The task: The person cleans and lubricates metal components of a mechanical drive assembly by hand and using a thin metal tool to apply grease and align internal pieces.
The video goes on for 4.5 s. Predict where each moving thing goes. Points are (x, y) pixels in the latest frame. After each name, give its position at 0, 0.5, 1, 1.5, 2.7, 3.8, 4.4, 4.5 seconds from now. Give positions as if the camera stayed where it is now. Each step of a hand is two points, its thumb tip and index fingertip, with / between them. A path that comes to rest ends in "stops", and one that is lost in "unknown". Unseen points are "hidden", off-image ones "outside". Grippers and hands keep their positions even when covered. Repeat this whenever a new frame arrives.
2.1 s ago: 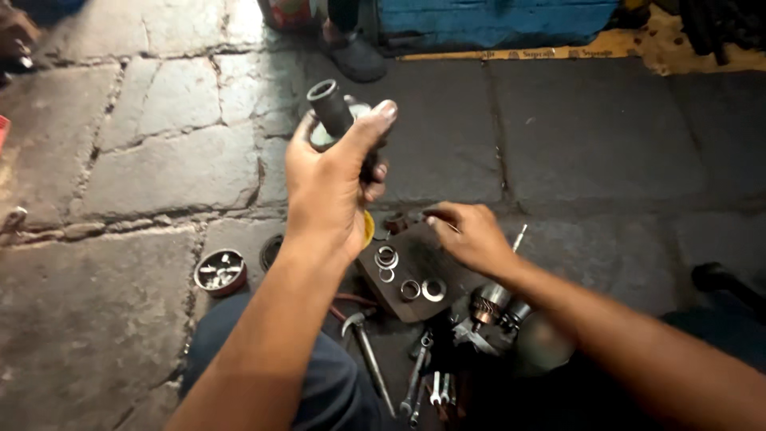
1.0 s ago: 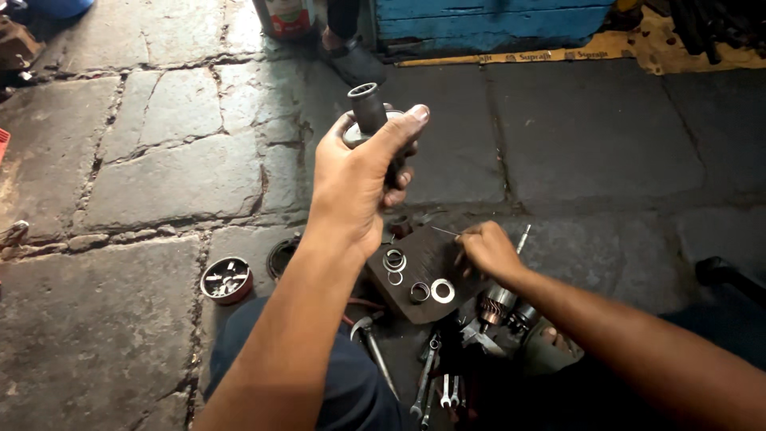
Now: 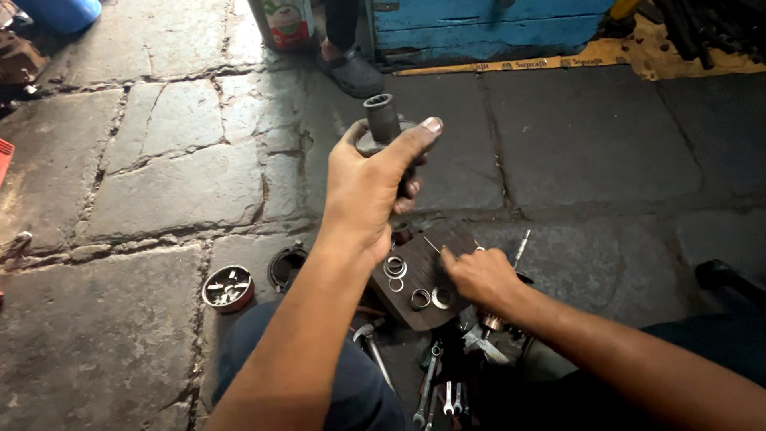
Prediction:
metal starter drive with splined sleeve: (389, 140) (382, 139) (389, 145) (400, 157) (404, 167) (382, 181) (314, 207) (310, 207)
thin metal rod: (436, 248) (435, 260) (474, 251) hidden hidden hidden (434, 354) (432, 354)
left hand: (432, 126)/(410, 133) (427, 129)/(402, 132) (434, 137)/(409, 141) (445, 153)/(417, 155) (450, 166)/(419, 161) (426, 183)/(397, 173) (360, 205)/(334, 190) (355, 207)/(329, 190)
right hand: (464, 271)/(447, 246) (457, 284)/(444, 256) (494, 238)/(490, 256) (496, 220)/(493, 225) (482, 223)/(472, 224) (501, 193)/(486, 180) (462, 356)/(444, 354) (448, 384)/(439, 380)

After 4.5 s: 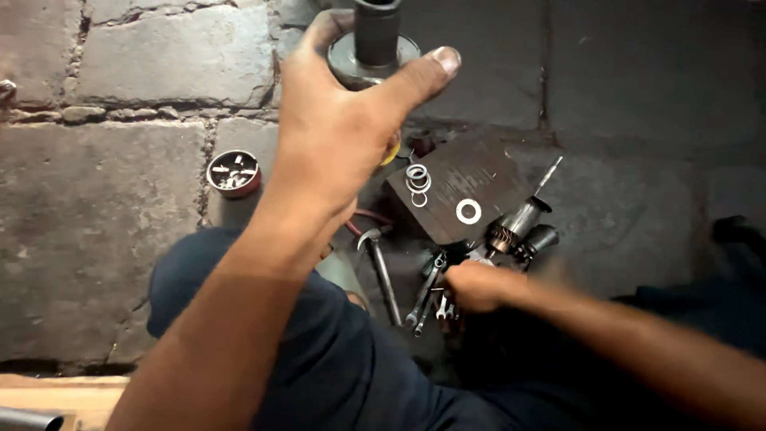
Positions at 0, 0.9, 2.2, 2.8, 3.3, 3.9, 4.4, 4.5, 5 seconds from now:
metal starter drive with splined sleeve: (375, 57) (458, 28) (545, 71) (555, 96) (568, 98) (542, 83) (546, 88) (544, 92) (543, 95)
thin metal rod: (453, 270) (436, 263) (681, 115) (632, 124) (688, 82) (736, 70) (723, 78) (692, 79) (719, 84)
dark coil spring: hidden (419, 243) hidden hidden (505, 192) stops
left hand: (446, 65)/(403, 38) (546, 42)/(490, 16) (624, 113)/(558, 18) (553, 134)/(571, 8) (560, 129)/(611, 15) (531, 108)/outside (547, 119)/(572, 7) (537, 126)/(570, 10) (525, 119)/(567, 12)
right hand: (459, 300)/(448, 294) (417, 258)/(422, 234) outside (749, 163)/(709, 137) outside outside outside outside outside

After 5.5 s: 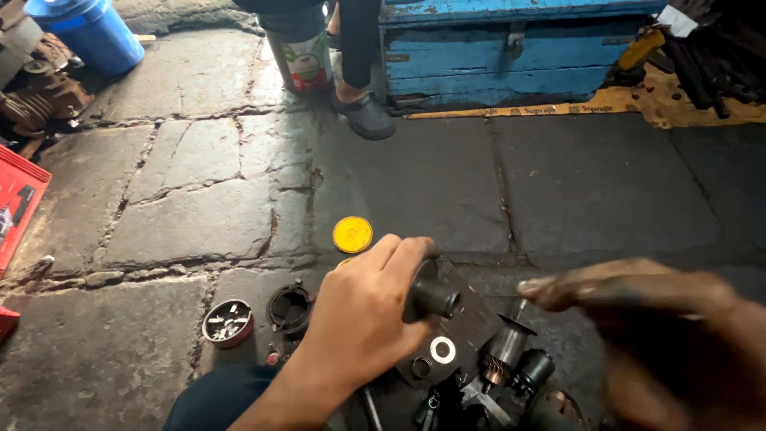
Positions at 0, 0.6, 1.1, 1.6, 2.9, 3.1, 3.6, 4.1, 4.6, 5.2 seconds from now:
metal starter drive with splined sleeve: (429, 293) (426, 293) (429, 294) (427, 293) (406, 269) (409, 260) (417, 257) (411, 262) (406, 246) (337, 254)
thin metal rod: (507, 294) (481, 297) (481, 301) (482, 305) (550, 288) (550, 281) (552, 273) (546, 269) (515, 300) (484, 306)
left hand: (426, 309)/(426, 246) (432, 311)/(425, 251) (431, 315)/(428, 249) (433, 315)/(428, 251) (463, 328)/(428, 240) (454, 306)/(431, 233) (441, 298)/(434, 227) (328, 217)/(423, 233) (355, 218)/(413, 227) (279, 242)/(344, 256)
right hand: (610, 345)/(591, 288) (568, 291)/(567, 289) (581, 389)/(573, 311) (563, 351)/(561, 307) (689, 254)/(627, 263) (694, 246)/(631, 256) (693, 240)/(624, 251) (680, 240)/(619, 252) (524, 241)/(518, 232) (534, 252)/(543, 255)

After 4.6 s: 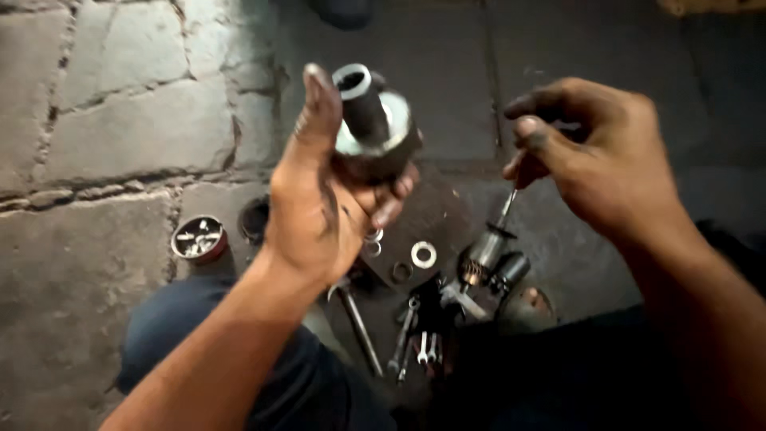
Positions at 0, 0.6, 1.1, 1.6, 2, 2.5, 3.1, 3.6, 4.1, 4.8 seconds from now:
metal starter drive with splined sleeve: (372, 123) (275, 133) (242, 153) (261, 160) (311, 193) (298, 206) (181, 163) (240, 167) (296, 164) hidden
thin metal rod: (513, 186) (473, 197) (417, 235) (417, 239) (413, 254) (413, 254) (413, 254) (450, 220) (483, 184) (482, 113)
dark flat metal plate: (421, 231) (421, 231) (421, 231) (421, 231) (421, 231) (421, 231) (421, 231) (420, 219) (440, 184) (466, 89)
dark coil spring: (401, 272) (401, 272) (401, 272) (401, 272) (401, 272) (401, 272) (401, 272) (410, 257) (429, 215) (440, 94)
flat silver washer: (423, 254) (423, 254) (423, 254) (423, 254) (423, 254) (423, 254) (423, 254) (432, 240) (453, 203) (459, 101)
stepped metal collar: (375, 235) (375, 235) (375, 235) (375, 235) (375, 235) (375, 235) (375, 235) (377, 213) (404, 165) (444, 60)
small thin metal ring: (375, 249) (375, 249) (375, 249) (375, 249) (375, 249) (375, 249) (375, 249) (382, 233) (403, 187) (436, 77)
left hand: (294, 77)/(383, 99) (176, 111)/(289, 138) (115, 96)/(248, 109) (331, 203)/(276, 126) (368, 226)/(309, 144) (356, 248)/(343, 198) (257, 163)/(253, 151) (295, 167)/(292, 148) (353, 185)/(329, 139) (408, 209)/(371, 175)
right hand: (523, 121)/(516, 111) (531, 138)/(541, 141) (488, 190)/(483, 202) (460, 246)/(476, 246) (451, 248)/(471, 252) (498, 292)/(509, 282) (466, 275)/(464, 260) (483, 208)/(486, 220) (507, 193)/(498, 199) (501, 115)/(490, 116)

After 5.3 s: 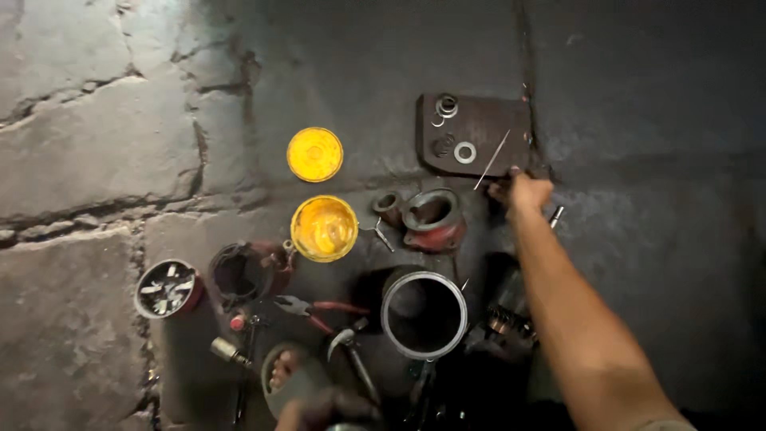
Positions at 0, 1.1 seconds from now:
left hand: (397, 397)/(356, 322) outside
right hand: (512, 166)/(511, 171) (329, 417)/(336, 415)

